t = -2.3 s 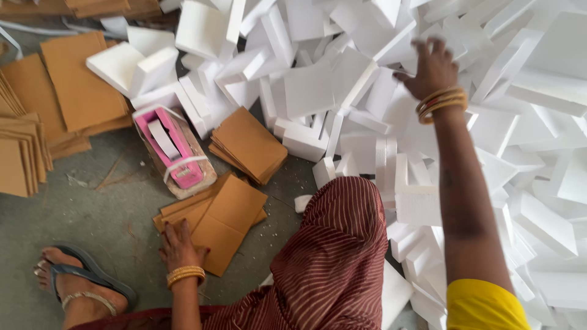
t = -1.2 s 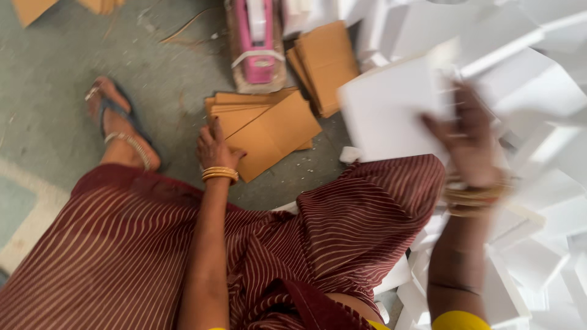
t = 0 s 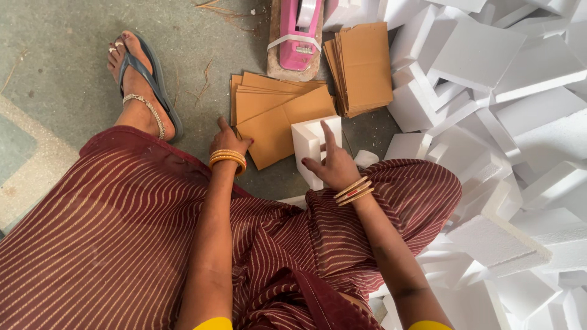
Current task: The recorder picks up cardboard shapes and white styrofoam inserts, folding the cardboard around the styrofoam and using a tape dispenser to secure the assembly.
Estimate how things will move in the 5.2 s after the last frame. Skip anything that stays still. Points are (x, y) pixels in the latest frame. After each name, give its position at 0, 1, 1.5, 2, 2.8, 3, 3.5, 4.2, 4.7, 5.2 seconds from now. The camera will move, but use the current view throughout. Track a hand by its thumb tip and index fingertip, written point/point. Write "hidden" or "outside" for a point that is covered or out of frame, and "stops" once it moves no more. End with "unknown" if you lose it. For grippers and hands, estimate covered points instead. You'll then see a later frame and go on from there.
white L-shaped styrofoam insert: (314, 147) (309, 117) (294, 122) (286, 102) (289, 91) (288, 99) (285, 112) (293, 109) (271, 122) (294, 95)
long brown cardboard sheet: (280, 126) (273, 139) (283, 93) (311, 73) (269, 79) (268, 98) hidden hidden hidden hidden
short creased brown cardboard sheet: (366, 66) (366, 66) (366, 66) (366, 66) (366, 66) (366, 66) (366, 66) (361, 52) (297, 105) (284, 126)
left hand: (251, 140)/(220, 118) (264, 130)/(254, 127) (276, 126)/(264, 116) (262, 116)/(252, 102) (265, 116)/(250, 107) (269, 123)/(253, 112) (273, 102)/(263, 83) (283, 96)/(280, 77) (283, 92)/(280, 77) (298, 110)/(283, 86)
right hand: (302, 162)/(325, 120) (289, 122)/(299, 95) (322, 104)/(321, 91) (334, 99)/(332, 82) (320, 121)/(332, 97) (317, 129)/(326, 111) (295, 135)/(297, 134) (344, 77)/(385, 44) (282, 141)/(315, 109) (286, 131)/(295, 106)

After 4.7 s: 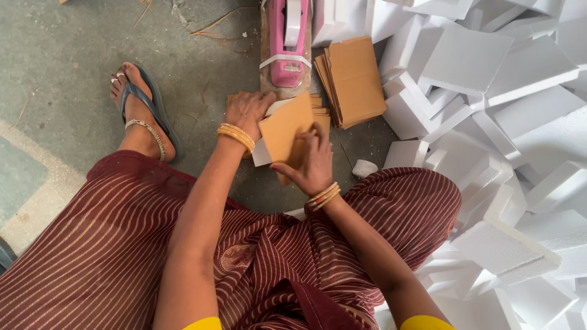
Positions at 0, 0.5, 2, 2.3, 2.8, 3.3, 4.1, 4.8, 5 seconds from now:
white L-shaped styrofoam insert: (263, 147) (284, 120) (287, 121) (287, 121) (290, 120) (293, 117) (300, 111) (298, 124) (299, 123)
short creased brown cardboard sheet: (288, 128) (277, 148) (279, 151) (279, 150) (284, 147) (287, 145) (288, 145) (293, 147) (294, 145)
left hand: (274, 117)/(269, 103) (289, 134)/(273, 111) (271, 133)/(271, 112) (270, 131)/(268, 112) (270, 123)/(270, 113) (273, 120)/(273, 114) (280, 121)/(281, 105) (278, 129)/(280, 120) (278, 127)/(280, 118)
right hand: (274, 165)/(304, 133) (279, 154)/(286, 129) (284, 132)/(294, 104) (285, 132)/(293, 110) (299, 128)/(297, 112) (296, 67)/(297, 73) (293, 126)/(313, 125) (306, 99)/(313, 76) (292, 87)/(304, 59)

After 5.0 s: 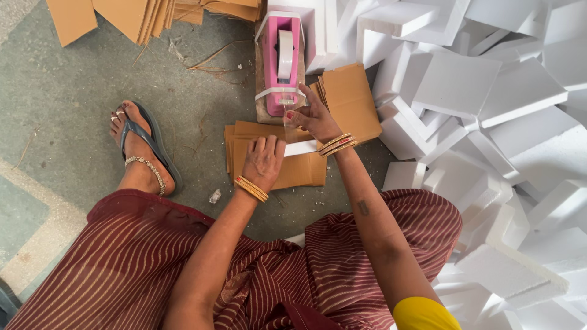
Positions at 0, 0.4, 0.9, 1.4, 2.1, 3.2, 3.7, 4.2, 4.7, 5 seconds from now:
white L-shaped styrofoam insert: (298, 148) (297, 145) (302, 170) (265, 137) (266, 143) (282, 142) (290, 134) (291, 138) (295, 154) (293, 152)
short creased brown cardboard sheet: (294, 171) (296, 169) (295, 186) (273, 163) (270, 168) (284, 168) (277, 169) (284, 168) (290, 174) (290, 175)
left hand: (278, 154)/(280, 145) (280, 153)/(282, 145) (287, 169)/(290, 156) (252, 159)/(233, 150) (296, 194)/(288, 191) (273, 146)/(269, 135) (276, 148)/(270, 133) (269, 147)/(271, 135) (272, 160)/(275, 147) (271, 158)/(276, 145)
right hand: (290, 114)/(300, 85) (291, 123)/(302, 90) (296, 149)/(314, 116) (295, 150)/(295, 144) (290, 156)/(273, 132) (291, 145)/(294, 149) (286, 148)/(288, 151) (291, 151)/(306, 126) (292, 124)/(301, 93) (291, 128)/(303, 94)

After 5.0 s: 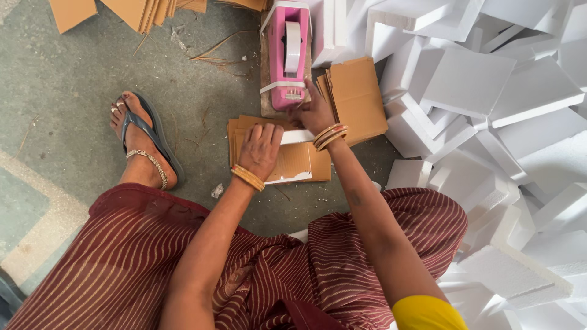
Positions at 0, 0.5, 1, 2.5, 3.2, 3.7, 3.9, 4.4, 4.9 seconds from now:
white L-shaped styrofoam insert: (295, 138) (300, 154) (267, 120) (294, 120) (295, 121) (294, 143) (296, 148) (294, 148) (304, 167)
short creased brown cardboard sheet: (292, 160) (293, 169) (271, 146) (292, 157) (287, 156) (298, 164) (299, 167) (299, 169) hidden
left hand: (273, 143)/(278, 130) (281, 152)/(284, 140) (255, 148)/(235, 137) (279, 130)/(268, 110) (278, 136)/(271, 115) (276, 151)/(272, 131) (277, 158)/(274, 135) (282, 154)/(276, 136) (286, 170)/(291, 155)
right hand: (294, 112)/(307, 78) (295, 136)/(313, 101) (294, 141)/(299, 129) (294, 138)/(294, 137) (286, 137)/(299, 141) (328, 119)/(330, 102) (295, 116)/(303, 82) (288, 112)/(299, 77) (297, 143)/(313, 104)

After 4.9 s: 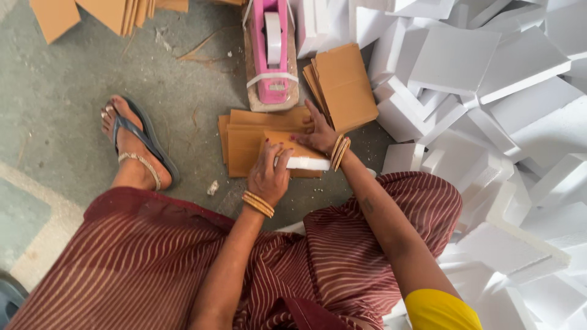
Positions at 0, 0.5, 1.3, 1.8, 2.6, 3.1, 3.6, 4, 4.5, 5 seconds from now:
white L-shaped styrofoam insert: (303, 163) (295, 172) (289, 138) (308, 145) hidden hidden hidden hidden hidden hidden
long brown cardboard sheet: (292, 147) (291, 152) (290, 167) (306, 178) hidden hidden hidden hidden hidden hidden
white L-shaped styrofoam insert: hidden hidden hidden hidden hidden (543, 126) outside (304, 138) (294, 155) (296, 150)
long brown cardboard sheet: (243, 151) (243, 151) (243, 151) (243, 151) (243, 151) (243, 151) (243, 151) (243, 151) (247, 148) (259, 146)
left hand: (284, 166)/(288, 150) (275, 173)/(277, 157) (302, 177)/(262, 129) (253, 146)/(245, 145) (257, 156)/(244, 143) (252, 164)/(236, 138) (249, 155)/(234, 131) (246, 159)/(231, 141) (244, 153)/(233, 148) (283, 151)/(267, 138)
right hand: (295, 140)/(309, 101) (295, 130)/(307, 102) (306, 154)/(300, 133) (324, 164)/(324, 140) outside (575, 129)/outside outside (338, 144)/(347, 129) (312, 168)/(326, 152) (309, 168)/(324, 152)

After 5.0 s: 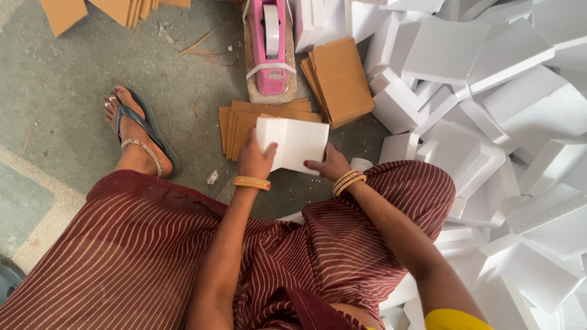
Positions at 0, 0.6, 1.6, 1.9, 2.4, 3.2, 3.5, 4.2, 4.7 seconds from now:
white L-shaped styrofoam insert: (292, 144) (281, 146) (277, 148) (277, 144) (276, 142) (254, 164) (251, 166) (249, 162) (274, 129)
long brown cardboard sheet: (254, 138) (264, 130) hidden hidden hidden hidden hidden hidden hidden
short creased brown cardboard sheet: (343, 80) (343, 80) (343, 80) (343, 80) (333, 63) (276, 134) (273, 138) (273, 144) (268, 157)
left hand: (279, 144)/(262, 132) (265, 155)/(245, 146) (263, 131)/(268, 123) (264, 130)/(263, 121) (264, 129)/(262, 115) (260, 125)/(260, 113) (265, 124)/(265, 113) (264, 130)/(266, 118) (281, 143)/(269, 123)
right hand: (305, 160)/(320, 145) (299, 158)/(307, 128) (279, 141)/(285, 109) (278, 133)/(282, 116) (320, 89)/(353, 54) (262, 167)/(294, 125) (275, 158)/(294, 129) (283, 145)/(284, 128) (280, 142)/(295, 128)

